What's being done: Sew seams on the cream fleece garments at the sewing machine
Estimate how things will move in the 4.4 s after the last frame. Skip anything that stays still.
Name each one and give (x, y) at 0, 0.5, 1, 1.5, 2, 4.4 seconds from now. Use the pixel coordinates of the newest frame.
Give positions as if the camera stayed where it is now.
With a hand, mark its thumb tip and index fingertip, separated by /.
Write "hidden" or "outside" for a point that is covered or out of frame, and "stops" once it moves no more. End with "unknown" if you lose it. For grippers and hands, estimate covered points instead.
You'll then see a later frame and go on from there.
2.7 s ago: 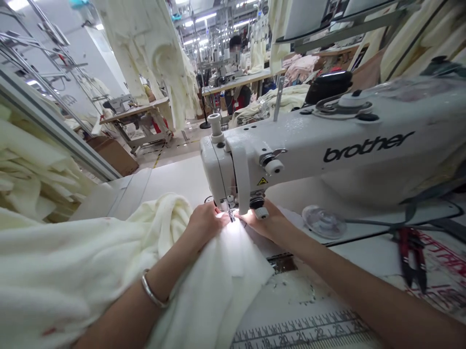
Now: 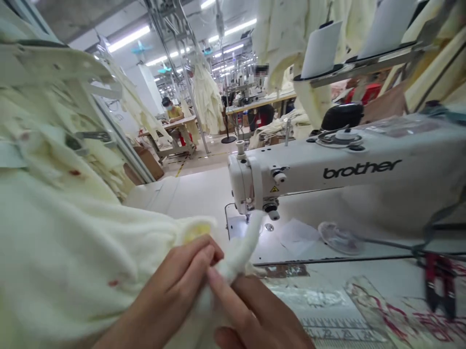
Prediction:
cream fleece garment: (109, 247) (95, 288) (122, 272) (146, 259) (194, 255) (169, 243)
left hand: (217, 240)/(222, 264) (227, 268)/(226, 275) unknown
right hand: (232, 308)/(219, 263) (277, 280)/(269, 281) (269, 257)/(250, 255) (297, 297)/(292, 297) (328, 291)/(316, 290) (260, 222)/(260, 227)

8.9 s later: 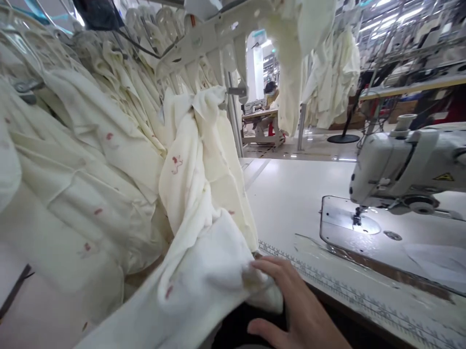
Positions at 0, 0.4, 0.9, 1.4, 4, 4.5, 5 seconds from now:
cream fleece garment: (204, 242) (235, 239) (279, 233) (247, 218) hidden (242, 197) (244, 199)
right hand: (245, 314)/(246, 277) (304, 233)/(284, 213) (334, 184)/(344, 182) (356, 191)/(343, 184) unknown

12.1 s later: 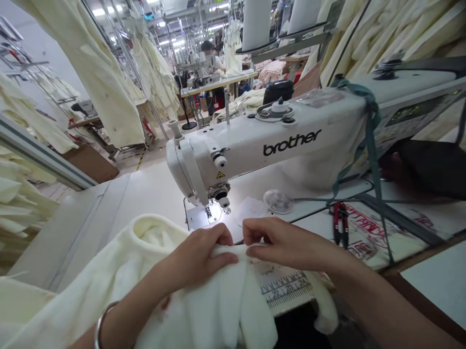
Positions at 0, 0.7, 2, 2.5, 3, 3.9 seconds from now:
cream fleece garment: (153, 286) (146, 291) (154, 270) stops
left hand: (237, 258)/(230, 248) (235, 258)/(230, 258) (205, 216)/(202, 220) unknown

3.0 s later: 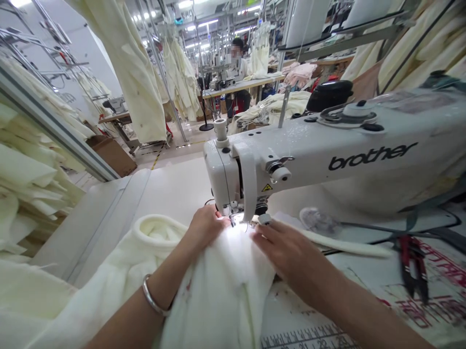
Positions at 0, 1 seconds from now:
right hand: (277, 243)/(256, 246) (264, 244)/(254, 256)

